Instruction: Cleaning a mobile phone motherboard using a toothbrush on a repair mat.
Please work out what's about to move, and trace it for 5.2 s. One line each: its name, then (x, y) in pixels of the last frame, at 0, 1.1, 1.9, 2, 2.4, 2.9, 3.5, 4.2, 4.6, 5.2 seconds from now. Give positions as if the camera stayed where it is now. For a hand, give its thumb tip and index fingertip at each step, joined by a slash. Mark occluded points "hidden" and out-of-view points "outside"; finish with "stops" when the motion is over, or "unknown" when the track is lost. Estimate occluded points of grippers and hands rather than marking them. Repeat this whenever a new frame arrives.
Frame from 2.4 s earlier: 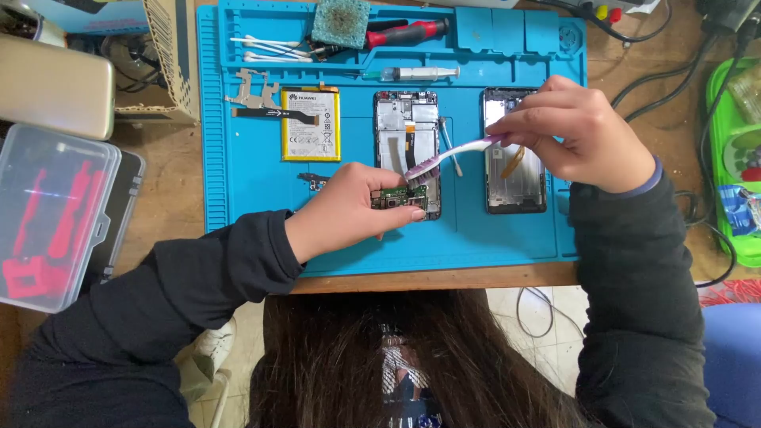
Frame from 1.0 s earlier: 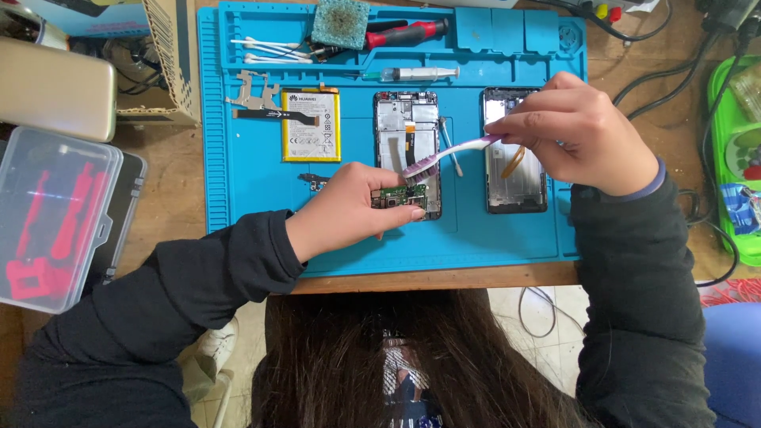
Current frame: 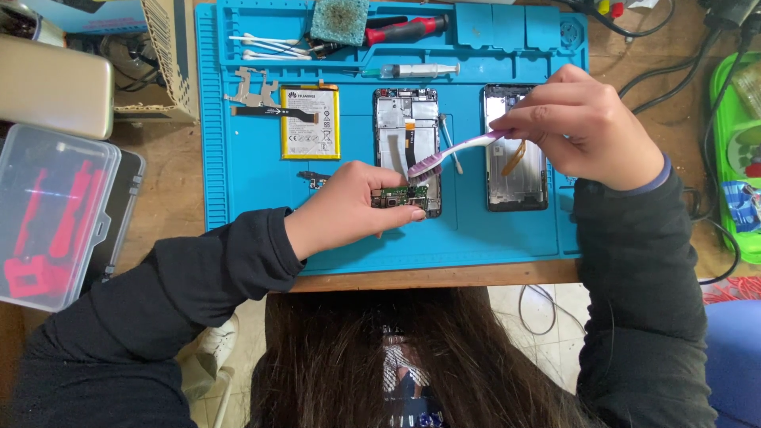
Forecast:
right hand: (523, 115)/(498, 127) (540, 110)/(497, 131) (522, 121)/(494, 135) stops

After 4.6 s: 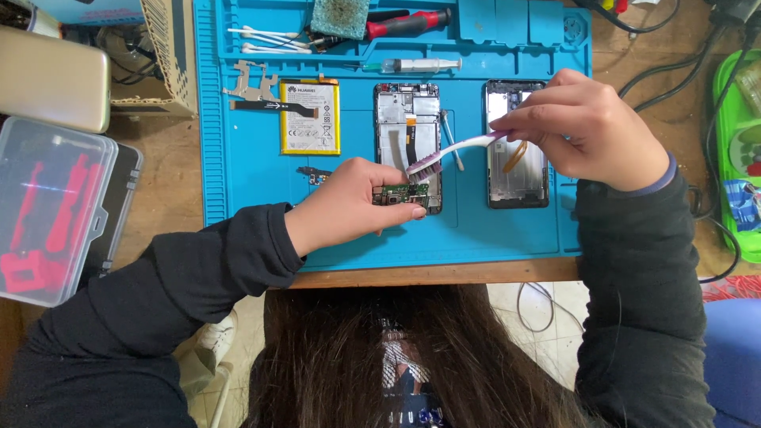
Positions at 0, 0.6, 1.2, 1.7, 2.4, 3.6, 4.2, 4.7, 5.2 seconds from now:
purple, white and green toothbrush: (487, 138) (488, 138) (488, 138) (489, 141) (491, 141) (494, 135) (502, 104) (498, 117) (470, 131)
green phone motherboard with metal shields: (402, 195) (402, 195) (401, 194) (402, 194) (402, 194) (401, 192) (405, 184) (393, 160) (394, 155)
left hand: (422, 212)/(429, 192) (422, 213)/(430, 193) (423, 213)/(425, 199) (423, 213)/(425, 197) (423, 214)/(422, 192) (423, 210)/(428, 194) (405, 162)/(442, 167) (398, 152)/(393, 145) (348, 100)/(422, 114)
right hand: (520, 122)/(499, 128) (524, 118)/(500, 129) (523, 118)/(502, 130) (520, 124)/(500, 132) (523, 119)/(501, 133) (532, 113)/(507, 127) (523, 101)/(516, 91) (519, 114)/(512, 100) (490, 143)/(476, 131)

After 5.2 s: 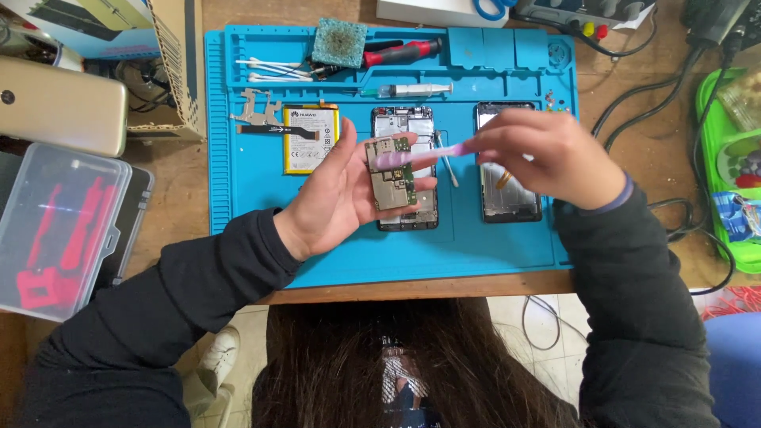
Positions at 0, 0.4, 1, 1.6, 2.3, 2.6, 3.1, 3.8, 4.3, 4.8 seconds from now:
purple, white and green toothbrush: (461, 149) (458, 160) (480, 164) (463, 159) (491, 196) (463, 198) (475, 155) (535, 153) (482, 171) (467, 166)
green phone motherboard with metal shields: (390, 172) (391, 177) (390, 173) (387, 163) (414, 239) (406, 233) (389, 206) (410, 241) (406, 236) (397, 247)
left hand: (346, 123)/(416, 135) (348, 131)/(419, 137) (347, 130)/(414, 136) (345, 134)/(411, 127) (402, 213)/(447, 231) (409, 198)/(440, 221) (398, 167)/(419, 184) (423, 270)/(443, 248) (430, 269)/(428, 245) (384, 240)/(405, 244)
right hand: (480, 159)/(466, 149) (477, 162)/(476, 160) (501, 168)/(498, 166) (482, 160)/(476, 160) (521, 171)/(507, 192) (492, 182)/(469, 194) (486, 170)/(475, 148) (587, 64)/(556, 98) (476, 100)/(470, 125) (472, 100)/(472, 122)

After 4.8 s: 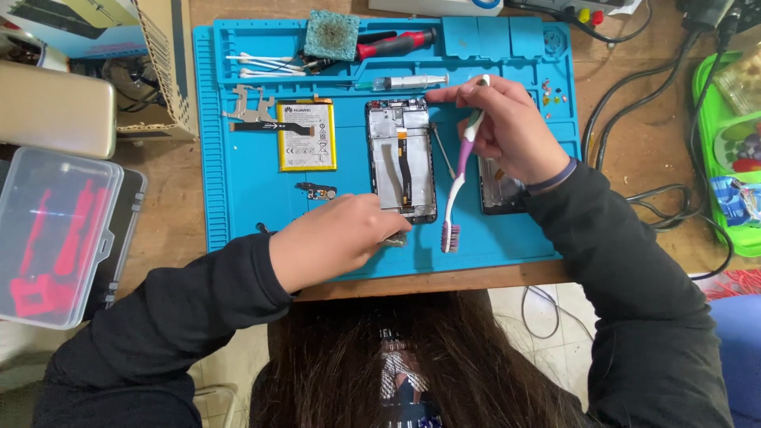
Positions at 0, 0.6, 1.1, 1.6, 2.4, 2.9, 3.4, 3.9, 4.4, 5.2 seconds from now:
purple, white and green toothbrush: (464, 155) (445, 163) (429, 162) (438, 153) (443, 144) (442, 141) (454, 125) (507, 79) (506, 103) (475, 117)
green phone motherboard with metal shields: (395, 239) (389, 246) (389, 256) (389, 257) (389, 252) (387, 244) (387, 232) (390, 197) (404, 195) (400, 197)
silver phone frame with flex cable: (402, 160) (394, 159) (397, 159) (406, 162) (406, 155) (404, 148) (404, 129) (402, 111) stops
left hand: (382, 232)/(403, 235) (366, 226)/(393, 237) (377, 221)/(376, 242) (393, 222)/(393, 230) (393, 220)/(397, 224) (389, 213)/(408, 209) (389, 201)/(409, 193) (402, 202)/(421, 185) (368, 134)/(440, 159) (334, 140)/(441, 158)
right hand: (467, 87)/(467, 109) (428, 92)/(411, 103) (399, 93)/(394, 99) (410, 82)/(410, 94) (415, 68)/(406, 83) (417, 62)/(403, 77) (440, 40)/(419, 61) outside/(570, 18) (606, 49)/(582, 59) (507, 57)/(500, 62)

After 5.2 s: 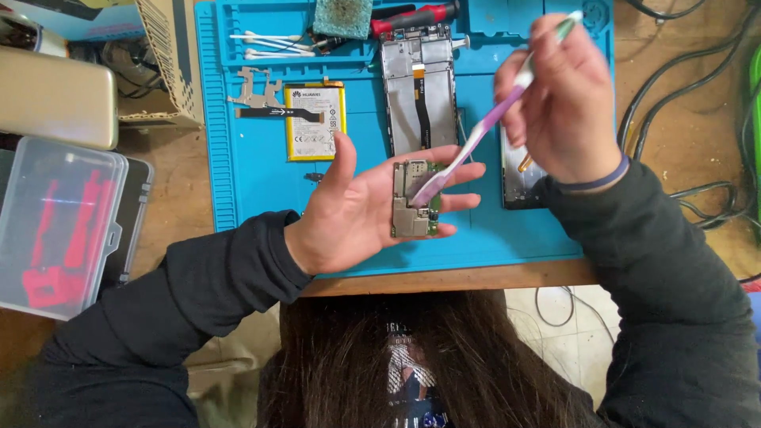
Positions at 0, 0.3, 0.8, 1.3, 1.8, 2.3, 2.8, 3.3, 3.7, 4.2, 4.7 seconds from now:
purple, white and green toothbrush: (502, 107) (496, 121) (511, 105) (473, 157) (493, 127) (499, 117) (493, 116) (465, 127) (465, 131) (469, 115) (478, 117)
green phone motherboard with metal shields: (415, 199) (415, 205) (419, 218) (416, 218) (398, 180) (401, 187) (391, 179) (375, 160) stops
left hand: (344, 138)/(461, 153) (348, 145)/(466, 162) (350, 158)/(471, 180) (347, 157)/(477, 179) (374, 138)/(433, 135) (388, 145)/(444, 149) (352, 130)/(424, 135) (320, 124)/(376, 119) (319, 125)/(378, 117) (311, 116)/(373, 112) (313, 117)/(381, 112)
right hand: (544, 38)/(534, 44) (537, 52)/(529, 59) (585, 26)/(562, 36) (507, 98)/(497, 95) (547, 61)/(534, 63) (563, 47)/(545, 52) (559, 51)/(545, 57) (517, 75)/(513, 65) (511, 78)/(510, 63) (518, 60)/(507, 53) (531, 59)/(520, 55)

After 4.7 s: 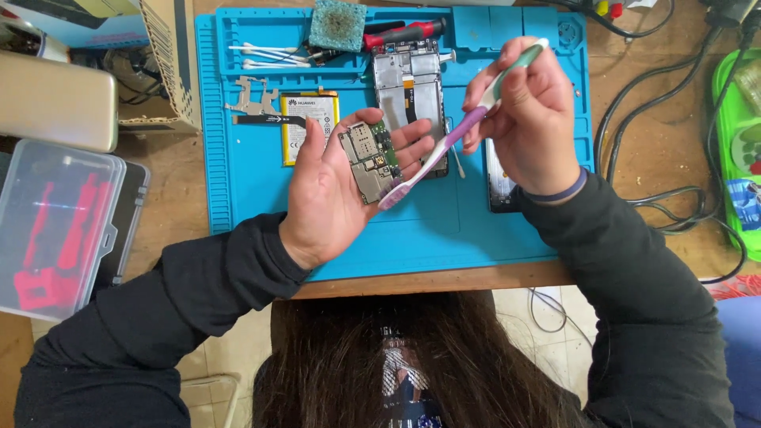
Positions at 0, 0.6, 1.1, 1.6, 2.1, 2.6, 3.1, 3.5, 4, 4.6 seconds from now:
purple, white and green toothbrush: (466, 122) (480, 124) (466, 129) (442, 140) (437, 143) (458, 131) (491, 111) (487, 106) (498, 106) (488, 111)
green phone motherboard with metal shields: (370, 160) (359, 152) (354, 144) (354, 143) (358, 145) (358, 146) (357, 145) (371, 158) (377, 164) (379, 166)
left hand: (313, 120)/(376, 117) (262, 123)/(363, 108) (259, 114)/(354, 99) (258, 116)/(353, 96) (262, 119)/(363, 98) (260, 118)/(360, 99) (262, 113)/(363, 98) (315, 137)/(387, 123) (310, 126)/(391, 125) (316, 136)/(396, 133)
right hand: (512, 70)/(503, 67) (537, 70)/(524, 67) (495, 94)/(511, 72) (464, 117)/(483, 95) (459, 119)/(473, 97) (486, 98)/(498, 85) (527, 68)/(535, 57) (527, 68)/(526, 58) (537, 60)/(545, 54) (526, 67)/(532, 62)

